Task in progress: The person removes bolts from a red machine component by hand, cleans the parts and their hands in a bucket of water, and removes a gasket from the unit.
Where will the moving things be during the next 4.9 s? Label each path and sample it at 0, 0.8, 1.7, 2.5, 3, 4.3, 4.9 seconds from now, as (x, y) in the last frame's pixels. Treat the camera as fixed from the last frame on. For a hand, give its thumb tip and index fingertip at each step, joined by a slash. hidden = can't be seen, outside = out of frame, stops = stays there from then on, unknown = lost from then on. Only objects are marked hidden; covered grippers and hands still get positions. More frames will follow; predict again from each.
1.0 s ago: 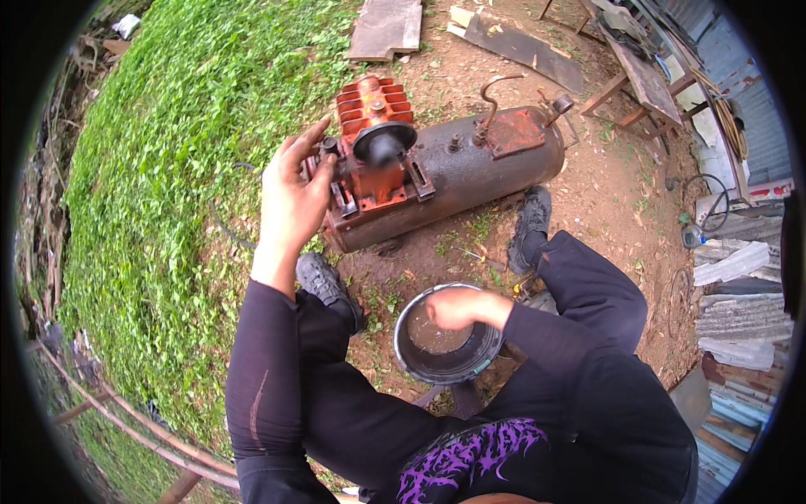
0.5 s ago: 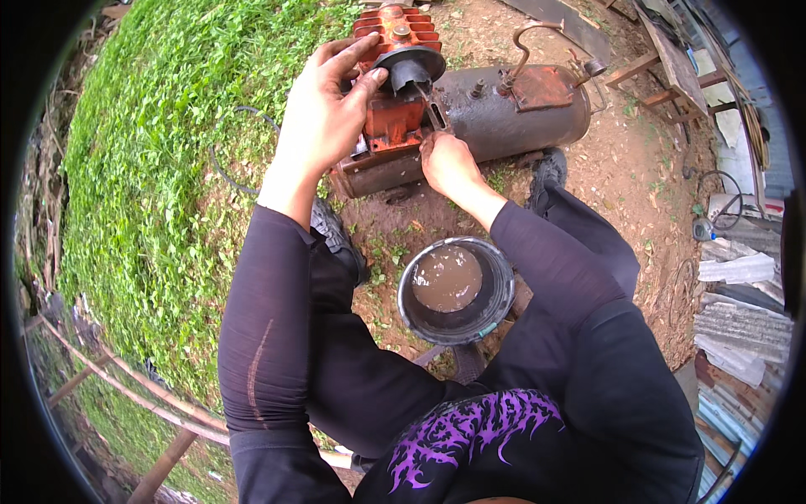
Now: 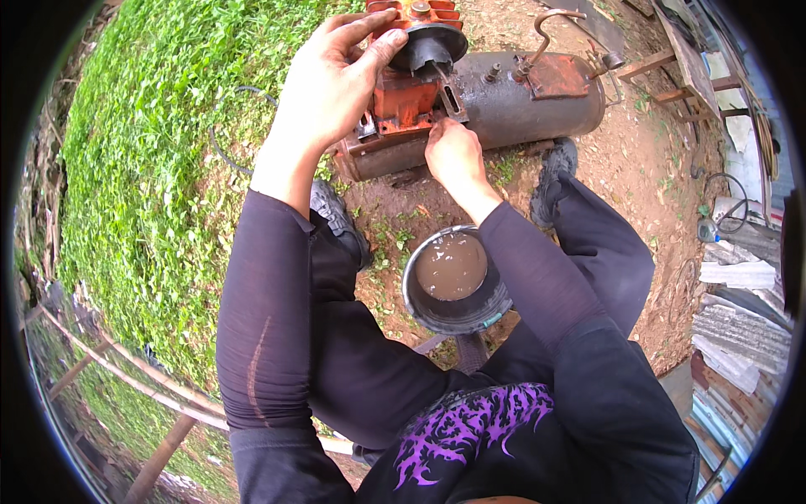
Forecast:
right hand: (436, 126)/(438, 134) (435, 130)/(435, 135) (428, 131)/(429, 134) (429, 132)/(429, 136) (435, 135)/(433, 139) (429, 142)/(431, 139) (438, 128)/(439, 127)

